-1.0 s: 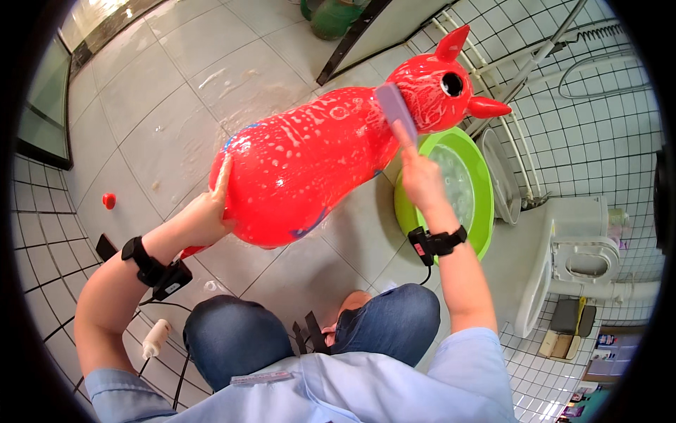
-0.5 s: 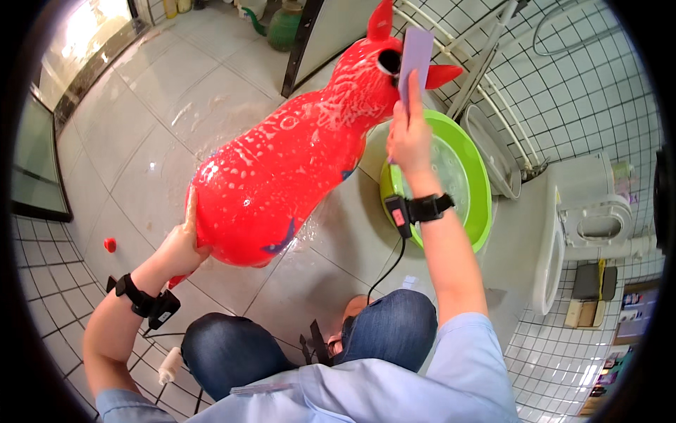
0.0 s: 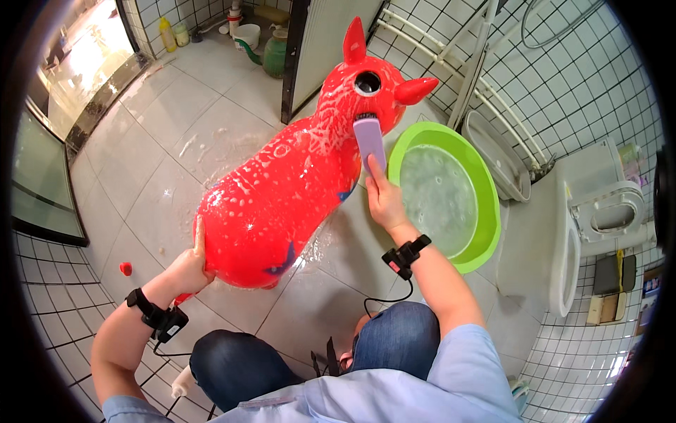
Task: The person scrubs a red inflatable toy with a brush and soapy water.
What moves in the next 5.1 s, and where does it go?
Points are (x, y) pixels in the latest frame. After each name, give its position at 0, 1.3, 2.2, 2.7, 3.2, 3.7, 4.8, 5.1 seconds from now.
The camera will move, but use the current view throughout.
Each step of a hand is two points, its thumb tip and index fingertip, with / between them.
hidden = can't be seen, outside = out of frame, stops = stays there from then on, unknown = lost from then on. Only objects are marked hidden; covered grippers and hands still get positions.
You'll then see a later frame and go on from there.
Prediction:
red inflatable toy horse: (296, 182) (289, 182) (281, 184) (280, 190) (282, 189) (278, 186) (277, 196) (278, 183)
purple scrub brush: (371, 150) (347, 122) (258, 214) (322, 187) (270, 235) (324, 161) (287, 213) (305, 189)
left hand: (212, 270)/(198, 228) (208, 267)/(195, 219) (208, 267)/(191, 215) (209, 265)/(192, 212) (206, 267)/(189, 212) (206, 266)/(192, 211) (217, 262)/(197, 210) (209, 241)/(194, 193)
right hand: (369, 164)/(370, 138) (355, 158)/(346, 131) (281, 222)/(269, 201) (329, 216)/(320, 194) (296, 246)/(282, 221) (314, 206)/(309, 181) (308, 236)/(295, 211) (320, 221)/(312, 195)

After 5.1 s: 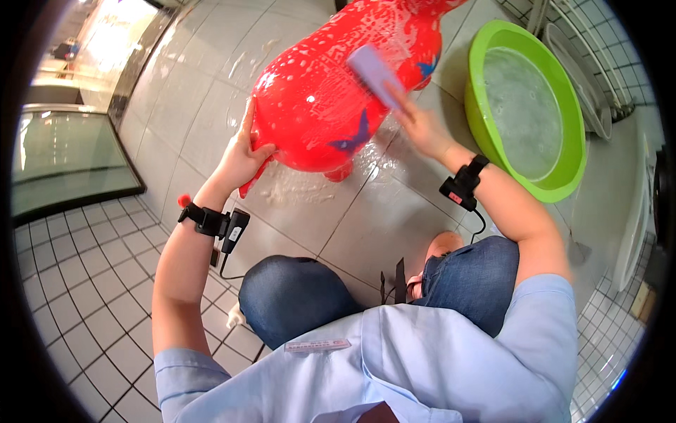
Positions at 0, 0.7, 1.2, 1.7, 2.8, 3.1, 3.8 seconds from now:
red inflatable toy horse: (349, 76) (363, 60) hidden hidden (359, 65) (356, 65) (351, 64)
purple scrub brush: (380, 80) (443, 85) (429, 102) (527, 137) (405, 30) (393, 17) (377, 45)
left hand: (271, 145)/(251, 97) (331, 120)/(317, 46) unknown
right hand: (399, 116)/(389, 87) (430, 90)/(446, 70) (423, 115)/(437, 94) (525, 150)/(526, 134) (421, 82)/(417, 53) (413, 52)/(407, 30) (406, 84)/(398, 58)

